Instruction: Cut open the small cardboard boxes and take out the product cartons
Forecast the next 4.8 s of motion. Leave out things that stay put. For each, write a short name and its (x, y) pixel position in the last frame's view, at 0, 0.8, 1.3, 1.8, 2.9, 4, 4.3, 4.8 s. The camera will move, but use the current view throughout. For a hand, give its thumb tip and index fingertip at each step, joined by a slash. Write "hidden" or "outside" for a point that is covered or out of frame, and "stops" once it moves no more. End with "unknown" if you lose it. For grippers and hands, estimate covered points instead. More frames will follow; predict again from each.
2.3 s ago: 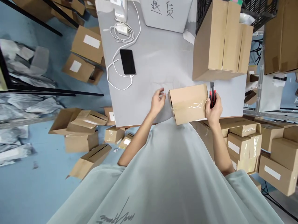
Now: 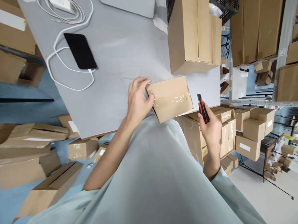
red and black utility knife: (203, 109) (192, 99) (190, 98) (189, 98) (193, 102) (195, 112) (191, 113) (191, 114)
left hand: (153, 93)/(154, 81) (183, 99)/(185, 92) (180, 100)/(181, 92) (181, 100)/(181, 92) (181, 101)/(183, 94) (181, 102)/(181, 95) (182, 102)/(182, 95) (185, 102)/(184, 94)
right hand: (201, 114)/(204, 103) (195, 105)/(191, 96) (193, 107)/(191, 96) (193, 107)/(189, 96) (198, 113)/(191, 101) (198, 124)/(197, 111) (194, 124)/(190, 111) (195, 124)/(190, 111)

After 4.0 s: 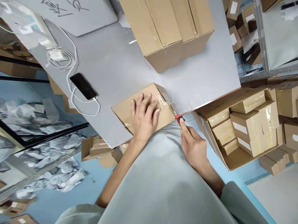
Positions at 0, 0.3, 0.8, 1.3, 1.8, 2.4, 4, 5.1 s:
small taped cardboard box: (142, 110) (142, 109) (141, 110) (140, 109) (141, 111) (140, 111) (127, 123) (144, 112)
red and black utility knife: (179, 119) (177, 120) (179, 120) (175, 119) (179, 121) (175, 117) (158, 99) hidden
left hand: (158, 110)/(158, 101) (158, 110)/(158, 100) (160, 110)/(159, 100) (160, 110)/(160, 99) (159, 110)/(160, 101) (158, 110)/(159, 101) (94, 145)/(95, 133) (127, 126)/(126, 125)
right hand: (186, 135)/(179, 119) (183, 132)/(174, 118) (186, 132)/(176, 117) (181, 134)/(170, 117) (184, 138)/(175, 121) (179, 132)/(170, 116) (156, 103)/(163, 106) unknown

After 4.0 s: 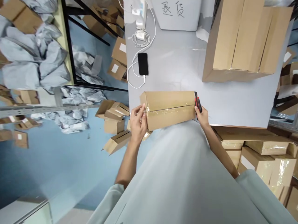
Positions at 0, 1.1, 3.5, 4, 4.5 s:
small taped cardboard box: (169, 110) (183, 107) (178, 109) (175, 108) (195, 107)
red and black utility knife: (198, 103) hidden (214, 111) (206, 105) (220, 101)
left hand: (144, 113)/(145, 104) (163, 111)/(163, 109) (161, 105)/(158, 102) (152, 106)/(150, 106) unknown

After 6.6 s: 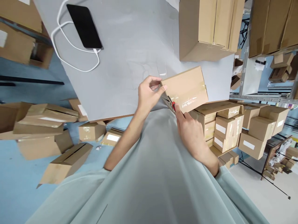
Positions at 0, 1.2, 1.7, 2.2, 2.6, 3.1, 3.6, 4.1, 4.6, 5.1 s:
small taped cardboard box: (184, 91) (185, 92) (185, 90) (185, 90) (187, 92) (187, 92) (185, 90) (171, 86) (177, 81) (175, 81)
red and black utility knife: (173, 105) (178, 111) (171, 106) (171, 107) (174, 111) (179, 119) (213, 96) (197, 94) (199, 89) (196, 93)
left hand: (167, 87)/(161, 82) (167, 88)/(162, 81) (167, 86)/(163, 80) (166, 84)/(163, 80) (167, 86)/(165, 82) (170, 86)/(167, 83) (169, 93)/(164, 82) (161, 84)/(149, 74) (197, 81)/(194, 72) (196, 79)/(194, 75)
right hand: (182, 119)/(175, 103) (182, 121)/(180, 109) (179, 117)/(174, 102) (179, 121)/(173, 105) (181, 124)/(174, 108) (186, 134)/(180, 120) (211, 97)/(208, 101) (195, 97)/(192, 102) (194, 93)/(194, 97) (199, 100)/(197, 90)

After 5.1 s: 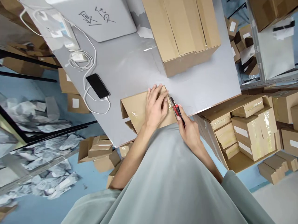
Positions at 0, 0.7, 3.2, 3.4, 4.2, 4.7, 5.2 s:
small taped cardboard box: (148, 110) (146, 112) (159, 103) (158, 104) (154, 108) (156, 110) (151, 103)
red and black utility knife: (177, 111) (172, 109) (198, 104) stops
right hand: (179, 118)/(179, 106) (174, 125)/(175, 106) (181, 99)/(181, 93) (178, 100)/(178, 94) (177, 108)/(177, 105) (177, 106)/(176, 107) (159, 77)/(155, 68)

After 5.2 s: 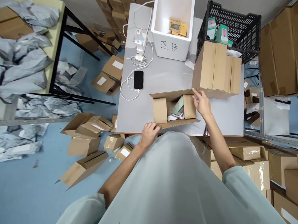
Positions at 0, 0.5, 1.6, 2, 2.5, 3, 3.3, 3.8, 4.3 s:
green and pink product carton: (178, 106) (178, 106) (178, 106) (178, 106) (179, 108) (183, 108) (172, 105) (167, 110) (177, 115)
left hand: (155, 128)/(160, 129) (157, 129)/(160, 132) (157, 118)/(156, 111) (172, 114)/(173, 108) (176, 114)/(176, 108) (174, 115)/(170, 111) (153, 109)/(147, 109) (154, 122)/(146, 117) (150, 114)/(156, 121)
right hand: (193, 96)/(192, 89) (189, 85)/(190, 85) (192, 118)/(196, 112) (196, 116)/(195, 113) (196, 116)/(194, 114) (195, 116)/(193, 114) (193, 117)/(195, 106) (192, 115)/(189, 112) (197, 106)/(199, 106)

